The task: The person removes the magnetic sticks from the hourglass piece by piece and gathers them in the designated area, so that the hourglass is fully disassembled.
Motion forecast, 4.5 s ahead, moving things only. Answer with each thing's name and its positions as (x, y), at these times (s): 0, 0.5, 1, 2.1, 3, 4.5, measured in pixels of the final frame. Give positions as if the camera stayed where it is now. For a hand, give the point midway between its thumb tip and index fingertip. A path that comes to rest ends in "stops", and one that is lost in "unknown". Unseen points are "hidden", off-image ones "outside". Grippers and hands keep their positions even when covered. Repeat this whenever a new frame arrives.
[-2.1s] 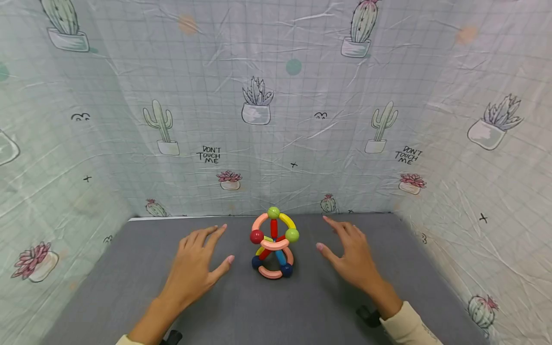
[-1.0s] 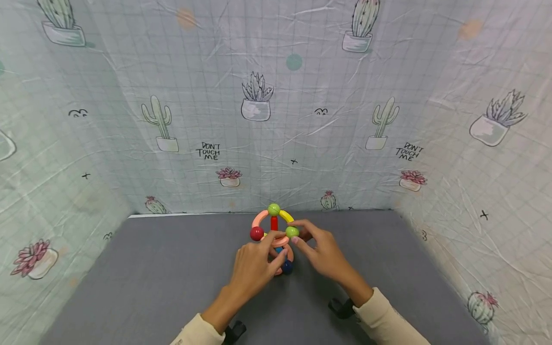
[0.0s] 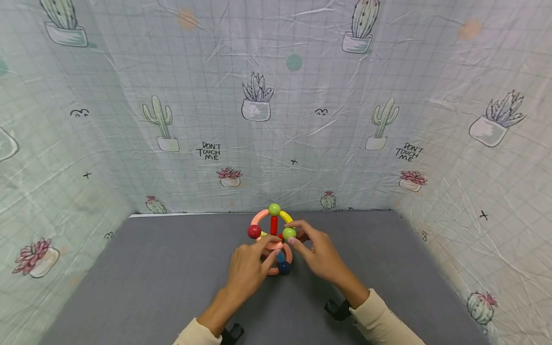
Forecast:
pink curved magnetic stick: (273, 246) (254, 248) (254, 246) (204, 265) (146, 289) (145, 298)
left hand: (279, 248) (261, 249) (255, 249) (208, 261) (150, 287) (259, 233)

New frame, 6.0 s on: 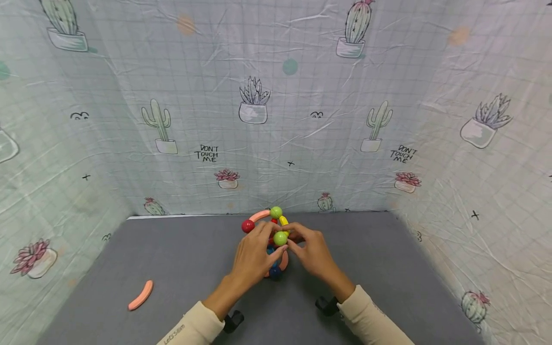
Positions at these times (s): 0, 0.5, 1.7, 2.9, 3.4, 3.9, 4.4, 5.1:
green magnetic ball: (280, 238) (280, 238) (273, 241) (199, 215) (195, 219) (196, 227) stops
left hand: (282, 240) (280, 240) (275, 241) (201, 215) (196, 219) (195, 228) (197, 223) (242, 206)

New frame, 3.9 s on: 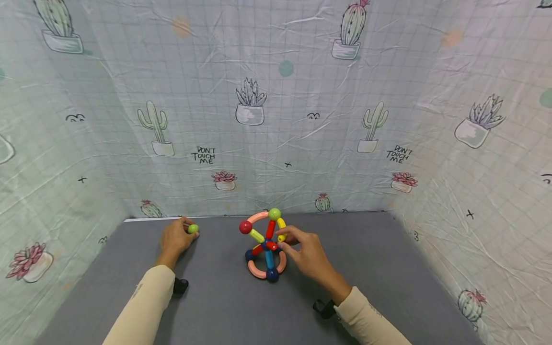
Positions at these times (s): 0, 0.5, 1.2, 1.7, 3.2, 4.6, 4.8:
red straight magnetic stick: (273, 246) (273, 246) (273, 246) (273, 246) (274, 239) (286, 241) (298, 242)
left hand: (193, 230) (195, 225) (239, 208) (263, 216) stops
right hand: (274, 241) (274, 241) (274, 242) (274, 243) (270, 240) (282, 244) (293, 244)

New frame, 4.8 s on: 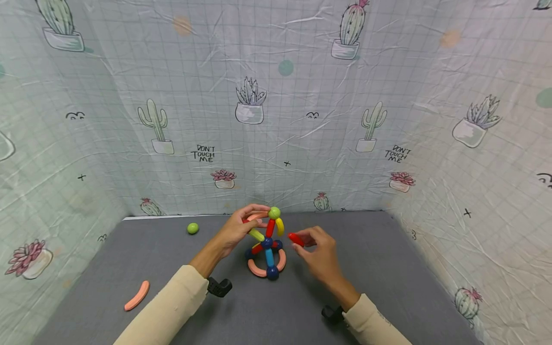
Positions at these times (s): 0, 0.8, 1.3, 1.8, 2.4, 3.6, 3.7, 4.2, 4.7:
red straight magnetic stick: (297, 240) (354, 250) (376, 260) (374, 261) (376, 267) stops
yellow curved magnetic stick: (280, 226) (280, 226) (280, 226) (282, 229) (285, 231) (287, 239) stops
pink curved magnetic stick: (258, 216) (258, 216) (258, 216) (260, 215) (264, 215) (270, 219) stops
left hand: (264, 215) (264, 215) (264, 215) (264, 215) (268, 214) (265, 203) (264, 203) (274, 229) (285, 238)
right hand: (292, 242) (350, 252) (374, 263) (373, 259) (319, 233) (278, 216) stops

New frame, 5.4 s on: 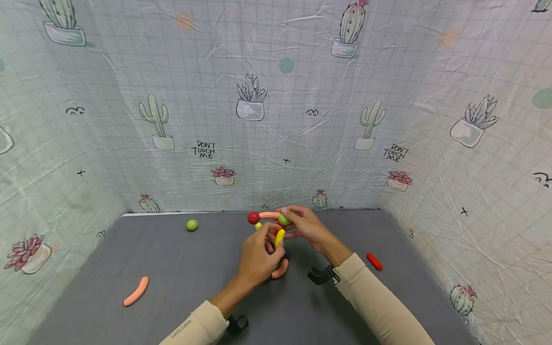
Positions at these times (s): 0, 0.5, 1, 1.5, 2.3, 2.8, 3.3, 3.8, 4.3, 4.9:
yellow curved magnetic stick: (279, 239) (252, 250) (208, 253) (168, 274) hidden hidden (155, 285) stops
left hand: (280, 238) (253, 248) (210, 254) (171, 274) (176, 259) (233, 224) (258, 220) stops

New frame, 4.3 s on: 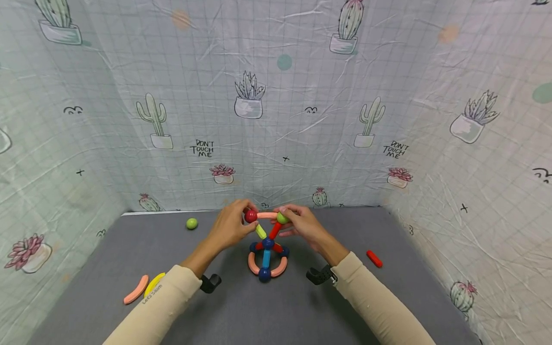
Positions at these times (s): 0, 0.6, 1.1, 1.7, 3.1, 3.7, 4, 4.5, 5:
red magnetic ball: (250, 216) (249, 214) (217, 212) (182, 214) hidden (178, 228) stops
left hand: (255, 219) (255, 218) (222, 214) (186, 216) (208, 199) (266, 212) (270, 216) (270, 214) (263, 211)

